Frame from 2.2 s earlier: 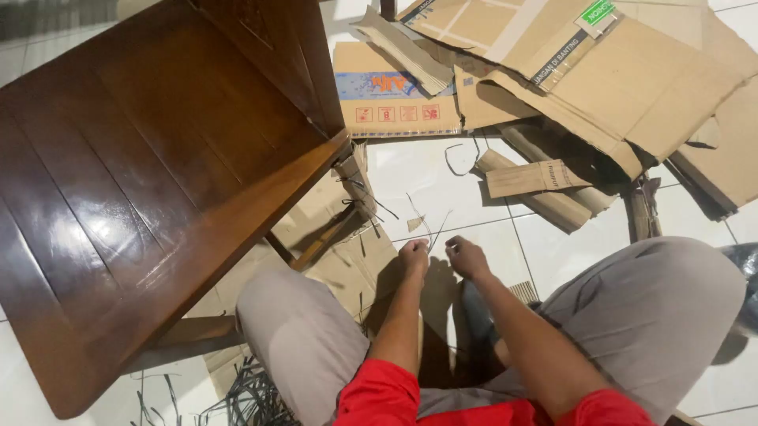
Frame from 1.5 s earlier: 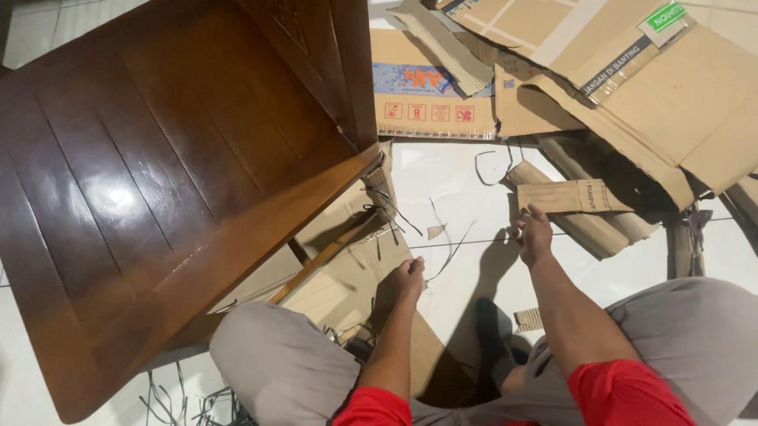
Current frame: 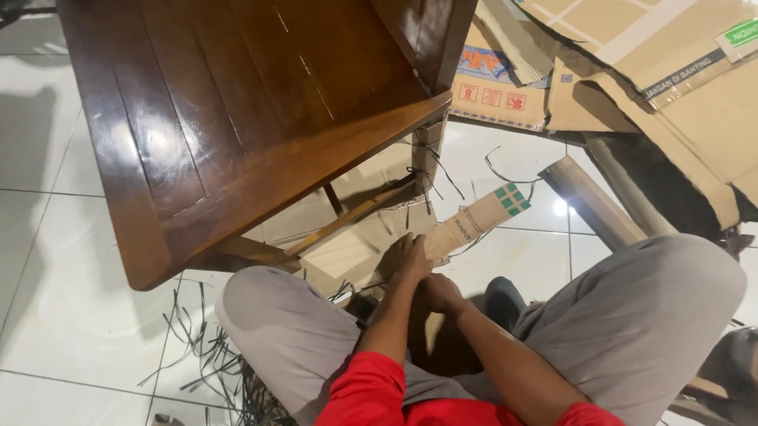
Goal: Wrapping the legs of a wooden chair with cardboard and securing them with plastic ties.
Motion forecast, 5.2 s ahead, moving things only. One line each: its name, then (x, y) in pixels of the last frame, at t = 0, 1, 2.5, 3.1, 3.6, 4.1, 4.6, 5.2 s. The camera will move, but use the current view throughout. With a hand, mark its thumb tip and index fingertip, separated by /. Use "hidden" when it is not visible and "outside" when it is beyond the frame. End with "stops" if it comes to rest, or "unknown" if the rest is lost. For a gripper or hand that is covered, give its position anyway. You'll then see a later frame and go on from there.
cardboard strip with green print: (468, 224) (431, 224) (322, 221) (316, 224) (324, 227) (314, 231) (317, 215) (333, 206)
thin black plastic tie: (471, 245) (466, 227) stops
left hand: (432, 262)/(422, 239) (403, 243)/(403, 232) (331, 227)/(322, 214) (333, 237)/(316, 214) (324, 236)/(328, 234) (358, 235)/(355, 204) (363, 204)/(361, 193) (371, 202)/(372, 197)
right hand: (421, 292)/(424, 292) (449, 241)/(451, 225) (368, 214)/(354, 201) (362, 213)/(348, 200) (373, 209)/(357, 201) (369, 210)/(366, 207) (380, 215)/(371, 201) (500, 200)/(505, 182)

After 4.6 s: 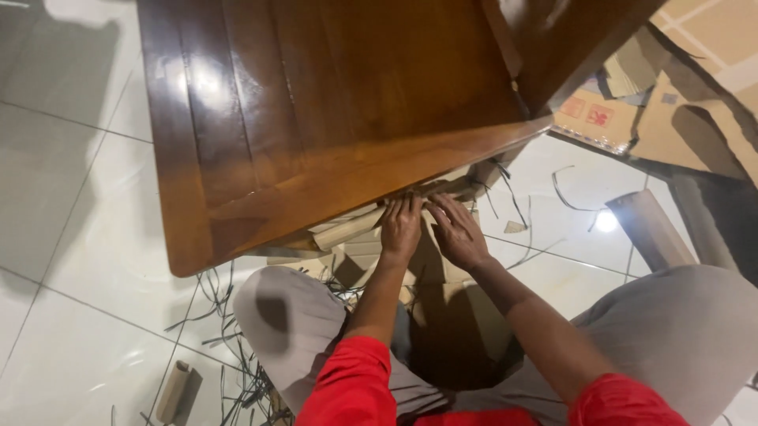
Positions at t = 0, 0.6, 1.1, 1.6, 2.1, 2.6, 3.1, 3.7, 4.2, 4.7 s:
curved black plastic tie: (563, 199) (563, 199) (532, 206) (479, 222) (444, 216) (433, 204) stops
left hand: (415, 206)/(416, 196) (421, 204)/(422, 198) (418, 206)/(421, 203) (420, 208)/(419, 204) (421, 208)/(420, 208) (422, 207)/(421, 207) (434, 196)/(431, 213) (430, 193)/(421, 198) (431, 192)/(428, 191) (437, 196)/(436, 196)
right hand: (433, 222)/(427, 206) (553, 222)/(561, 203) (525, 233)/(523, 222) (479, 220)/(481, 217) (447, 221)/(447, 223) (440, 192)/(439, 197) (436, 191)/(432, 195) (440, 203)/(435, 205) (445, 216)/(444, 215) (444, 207)/(444, 208)

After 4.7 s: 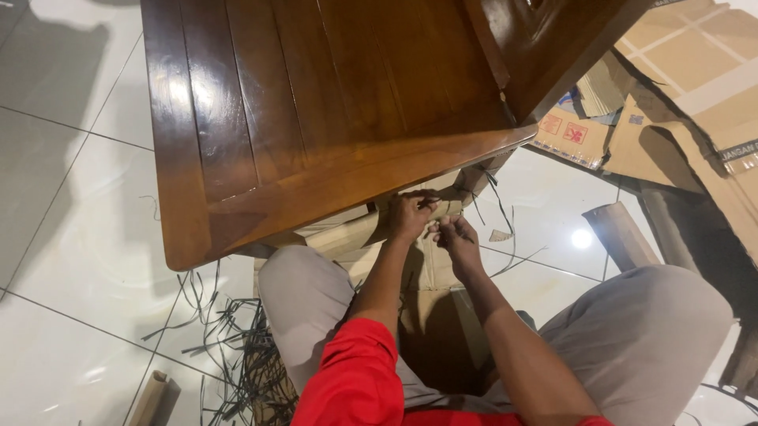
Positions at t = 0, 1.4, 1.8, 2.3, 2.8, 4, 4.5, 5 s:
curved black plastic tie: (436, 213) (448, 212) (451, 211) (446, 211) (447, 214) (449, 212) (447, 208) (441, 209)
left hand: (435, 209)/(434, 209) (447, 214)/(449, 210) (446, 214)/(447, 210) (440, 206)/(442, 203) (442, 207)/(442, 206) (445, 206)/(445, 204) (441, 207)/(444, 206) (421, 210)/(425, 201)
right hand: (442, 220)/(442, 221) (458, 207)/(460, 216) (458, 204)/(461, 213) (461, 210)/(461, 214) (446, 210)/(445, 219) (449, 216)/(450, 215) stops

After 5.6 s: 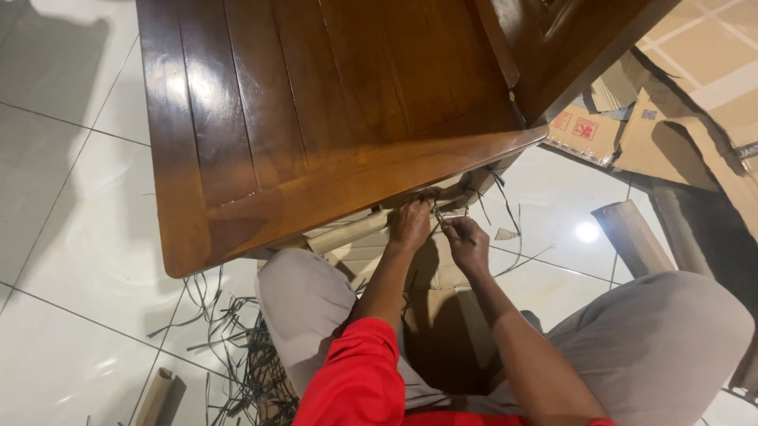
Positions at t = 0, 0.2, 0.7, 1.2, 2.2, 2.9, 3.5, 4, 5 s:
thin black plastic tie: (527, 259) (527, 259) (527, 259) (518, 259) (514, 230) (473, 246) (445, 227) (431, 215) (427, 233)
left hand: (424, 212)/(429, 204) (424, 211)/(429, 205) (422, 213)/(427, 208) (423, 212)/(426, 211) (425, 215)/(426, 213) (426, 217)/(426, 216) (425, 215)/(423, 223) (423, 212)/(423, 217) (439, 208)/(432, 202)
right hand: (443, 229)/(446, 224) (439, 230)/(444, 234) (434, 314)/(436, 310) (513, 260)/(525, 261) (517, 216)/(515, 207) (475, 240)/(461, 248) (447, 228)/(444, 237) (448, 200)/(454, 211) (438, 198)/(440, 207)

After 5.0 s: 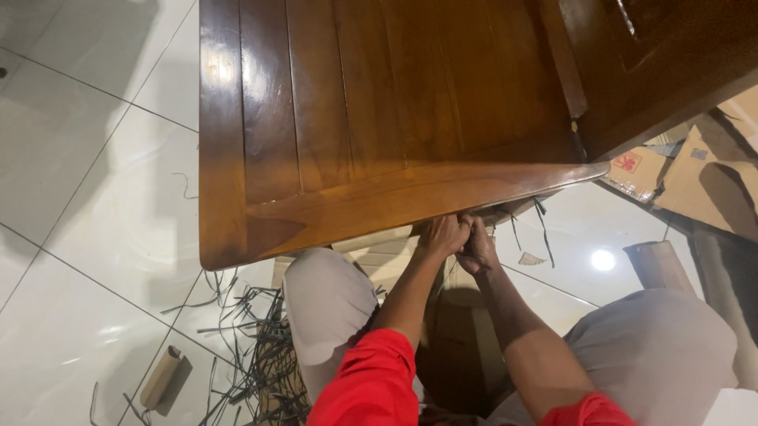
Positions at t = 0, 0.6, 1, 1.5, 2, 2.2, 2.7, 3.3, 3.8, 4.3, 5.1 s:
thin black plastic tie: (456, 254) (460, 248) (459, 249) (462, 250) (465, 224) (467, 230) (464, 228) (468, 234) (466, 225) stops
left hand: (463, 226)/(456, 219) (465, 217)/(457, 211) (410, 235)/(405, 230) (397, 244)/(394, 241) (466, 209)/(461, 209) (463, 210)/(458, 211) (458, 217)/(453, 217) (461, 224)/(451, 218) (452, 226)/(447, 226) (463, 223)/(452, 226) (461, 224)/(455, 223)
right hand: (465, 217)/(466, 227) (463, 216)/(473, 228) (462, 219)/(475, 229) (462, 217)/(474, 229) (462, 213)/(467, 230) (466, 213)/(468, 225) (469, 222)/(465, 228) (466, 225)/(469, 225) (470, 219)/(468, 217) (474, 220)/(484, 221) (476, 218)/(482, 216)

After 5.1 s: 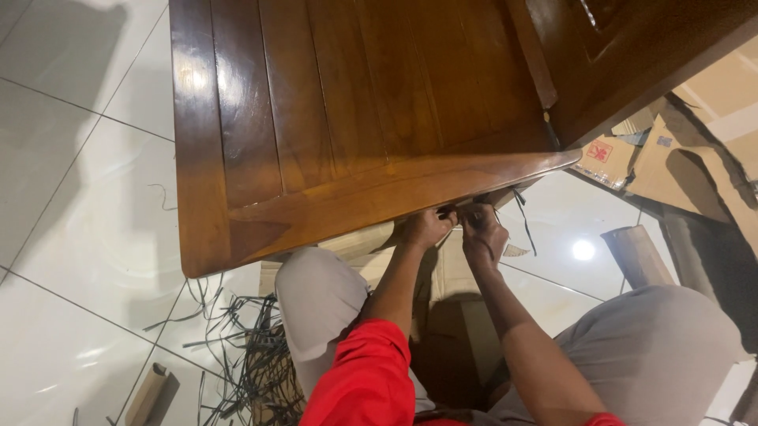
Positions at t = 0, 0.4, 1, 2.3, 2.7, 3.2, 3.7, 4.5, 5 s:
left hand: (449, 219)/(444, 218) (450, 217)/(441, 221) (454, 213)/(446, 212) (438, 211)/(438, 216) (440, 207)/(436, 215) (458, 215)/(461, 206) (449, 215)/(449, 208) (453, 220)/(446, 210) (450, 223)/(444, 212)
right hand: (463, 212)/(469, 210) (464, 212)/(461, 211) (461, 210)/(467, 222) (466, 223)/(465, 232) (465, 225)/(461, 228) (465, 214)/(464, 213) (460, 214)/(464, 219) (468, 216)/(473, 220) (459, 215)/(465, 220)

